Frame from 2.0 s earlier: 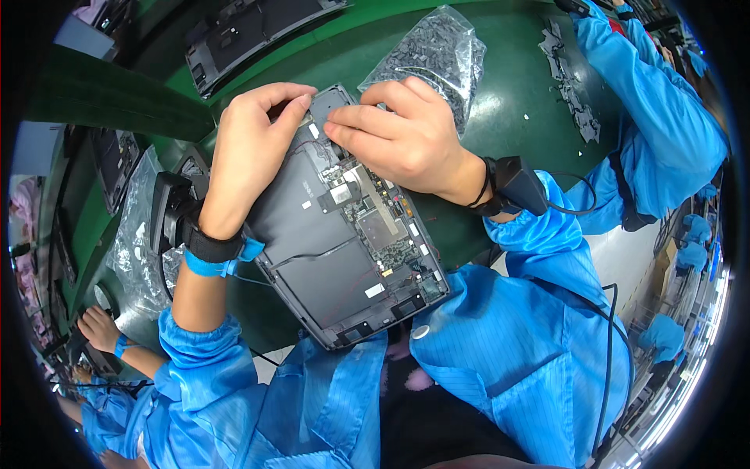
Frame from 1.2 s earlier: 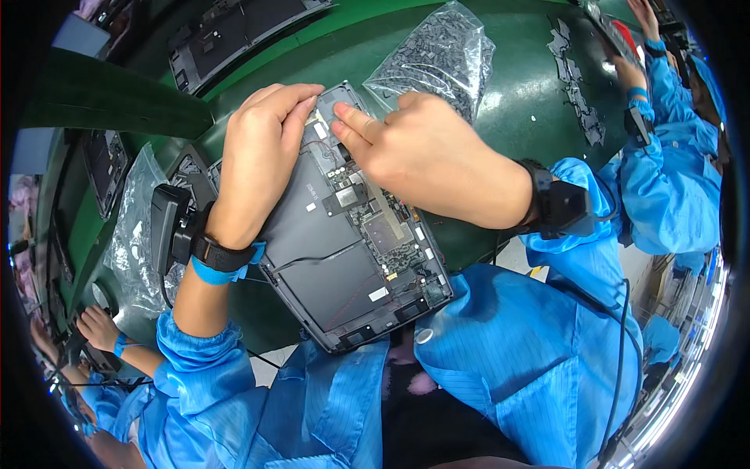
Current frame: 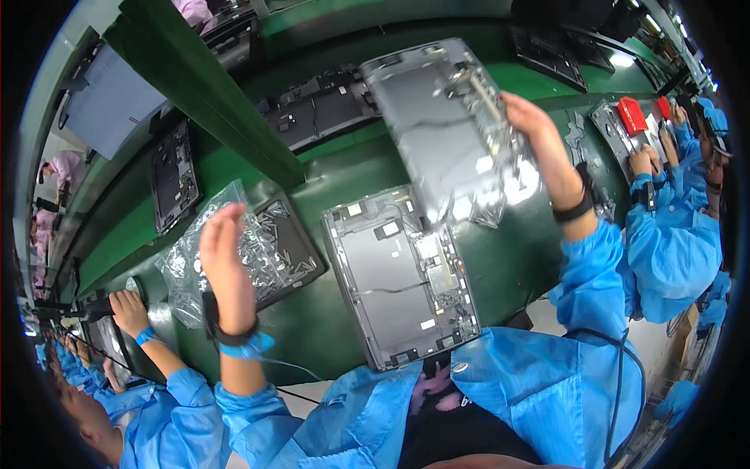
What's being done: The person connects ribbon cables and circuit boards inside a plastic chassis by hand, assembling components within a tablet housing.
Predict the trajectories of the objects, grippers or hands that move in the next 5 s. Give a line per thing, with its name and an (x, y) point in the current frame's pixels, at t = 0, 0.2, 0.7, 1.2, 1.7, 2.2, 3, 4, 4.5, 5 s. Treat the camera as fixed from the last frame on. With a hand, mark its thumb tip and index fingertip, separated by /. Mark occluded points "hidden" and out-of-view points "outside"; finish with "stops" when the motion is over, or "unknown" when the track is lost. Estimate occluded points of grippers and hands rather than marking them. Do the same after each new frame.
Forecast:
open tablet chassis with circuit board: (448, 129) (457, 69) (321, 116) stops
open tablet chassis with circuit board: (322, 109) (322, 109) (325, 105) (363, 79) (437, 158) (383, 290) (404, 289) stops
small black component: hidden hidden hidden hidden hidden hidden (458, 195) (434, 196) (439, 198) hidden
left hand: (229, 220)/(234, 203) (232, 166)/(238, 160) (265, 142)/(254, 141) (203, 167)/(198, 156) (352, 158)/(348, 135) (335, 316)/(317, 283) (397, 227)/(402, 189) (400, 233)/(404, 213) (399, 231)/(406, 189) (397, 225)/(403, 188)
right hand: (508, 109)/(493, 94) (490, 55)/(477, 50) (354, 101)/(372, 97) (389, 74)/(392, 62) (519, 198)/(490, 162) (465, 198)/(467, 194) (463, 196)/(464, 191) (440, 199)/(441, 193) (445, 201)/(447, 196) unknown

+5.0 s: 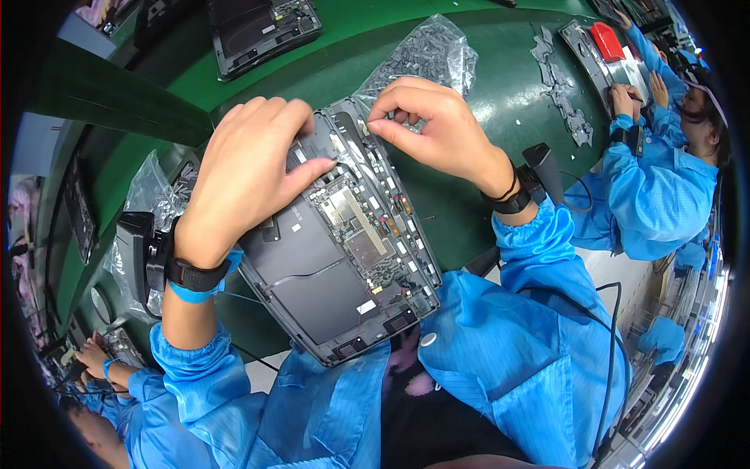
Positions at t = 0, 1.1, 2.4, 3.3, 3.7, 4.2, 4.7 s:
small black component: hidden (372, 128) (324, 133) (330, 129) hidden hidden hidden
thin dark strip: hidden hidden hidden (184, 207) (252, 182) (316, 64) (291, 113)
left hand: (313, 166)/(312, 118) (317, 162)/(318, 118) (187, 237)/(183, 234) (182, 211)/(180, 209) (242, 203)/(229, 161) (258, 129)/(255, 109) (284, 128)/(282, 114)

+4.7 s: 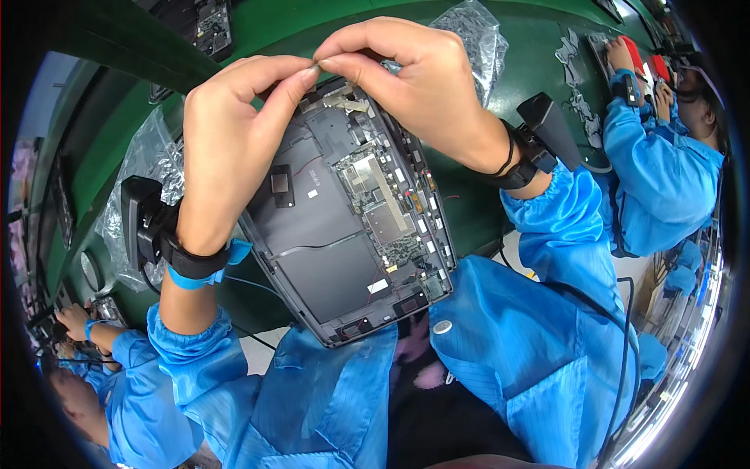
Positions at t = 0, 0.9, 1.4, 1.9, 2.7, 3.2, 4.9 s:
gray plastic cover plate: (332, 131) (332, 131) (332, 131) (332, 131) (332, 131) (323, 109) (342, 101)
thin dark strip: (316, 64) (325, 84) (324, 84) (325, 86) hidden hidden hidden
left hand: (307, 80)/(305, 68) (305, 91)/(305, 81) (311, 94)/(306, 90) (314, 96)/(301, 101) (315, 93)/(305, 95) (305, 92)/(305, 85) (266, 257)/(263, 223)
right hand: (336, 61)/(332, 49) (358, 88)/(352, 80) (348, 81)/(349, 75) (342, 84)/(351, 77) (367, 134)/(374, 123) (366, 150)/(362, 133) (409, 211)/(408, 168)

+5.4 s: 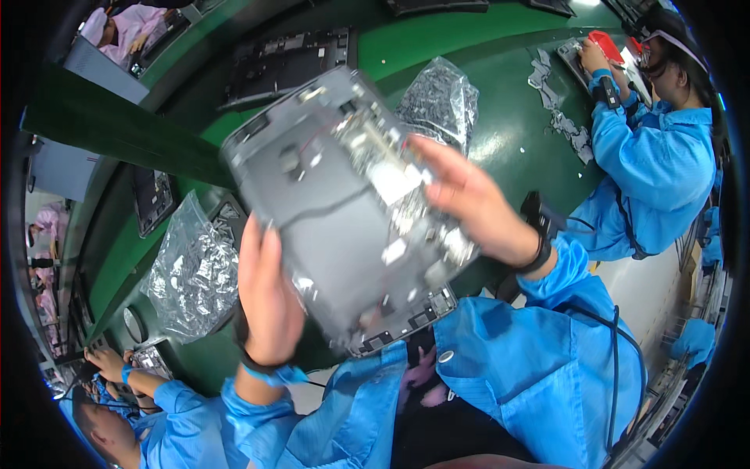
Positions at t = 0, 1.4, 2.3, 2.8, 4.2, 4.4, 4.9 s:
open tablet chassis with circuit board: (349, 205) (411, 65) (281, 87) stops
open tablet chassis with circuit board: (291, 63) (247, 49) (333, 271) (341, 267) (347, 260) (348, 266) (348, 266)
small black component: hidden hidden hidden (404, 157) (313, 88) (343, 142) (326, 175)
left hand: (268, 232)/(271, 200) (215, 71)/(226, 70) (277, 328)/(278, 300) (294, 318)/(289, 292) (341, 229)/(341, 212) (297, 204)/(304, 191) (331, 198)/(328, 186)
right hand: (425, 188)/(412, 137) (449, 54)/(439, 36) (347, 75)/(340, 70) (414, 156)/(412, 154) (313, 85)/(316, 88) (347, 136)/(344, 134) (338, 183)/(324, 171)

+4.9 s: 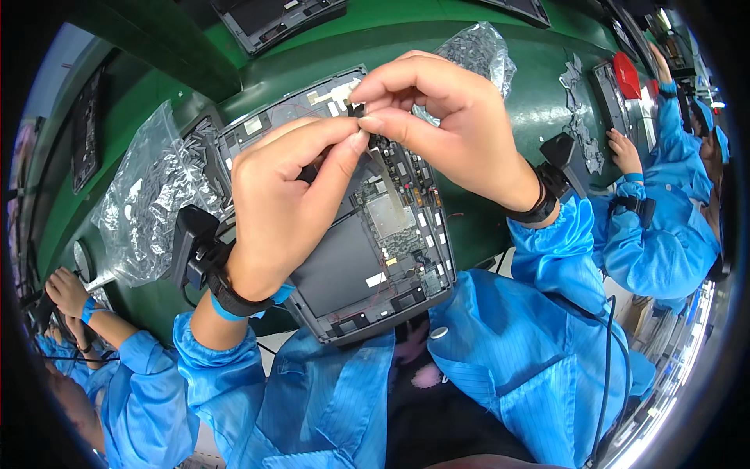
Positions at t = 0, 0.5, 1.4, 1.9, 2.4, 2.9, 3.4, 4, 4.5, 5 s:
small black component: (356, 111) (392, 198) (359, 88) (362, 86) hidden hidden hidden hidden hidden hidden
thin dark strip: hidden hidden hidden hidden (177, 135) (257, 121) (281, 83) (331, 79) stops
left hand: (355, 142)/(354, 125) (382, 206)/(400, 219) (198, 149)/(194, 143) (197, 149)/(193, 147) (176, 144)/(177, 138) (221, 108)/(247, 89) (255, 94)/(259, 71) (313, 89)/(313, 81) (319, 89)/(317, 83) (321, 89)/(308, 93)
right hand: (371, 125)/(356, 106) (397, 200)/(381, 188) (369, 80)/(371, 73) (369, 84)/(364, 64) (392, 68)/(383, 47) (277, 137)/(279, 120) (304, 88)/(299, 73) (365, 89)/(365, 82) (359, 71)/(359, 65) (354, 79)/(352, 73)

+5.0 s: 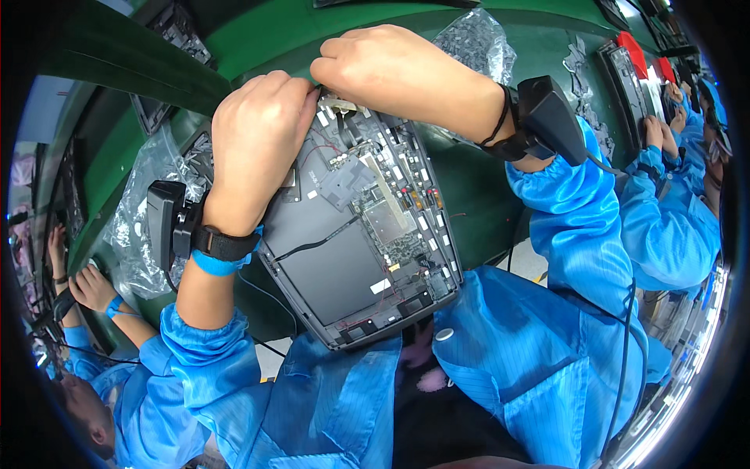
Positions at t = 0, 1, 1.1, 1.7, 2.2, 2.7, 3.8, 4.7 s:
open tablet chassis with circuit board: (343, 217) (343, 217) (343, 217) (343, 217) (347, 221) (347, 222) (335, 164) outside
gray plastic cover plate: (346, 183) (332, 145) (331, 128) (335, 102) (335, 98) (335, 100) hidden hidden
left hand: (310, 97)/(297, 103) (327, 123)/(332, 126) (316, 108)/(320, 101) (308, 93)/(302, 92) (307, 97)/(314, 81) (305, 102)/(313, 87) (261, 240)/(235, 184) (254, 121)/(267, 89)
right hand: (342, 84)/(340, 79) (383, 158)/(363, 151) (382, 149)/(366, 136) (372, 133)/(367, 115) (365, 138)/(356, 120) (377, 139)/(359, 115) (451, 153)/(433, 111) outside

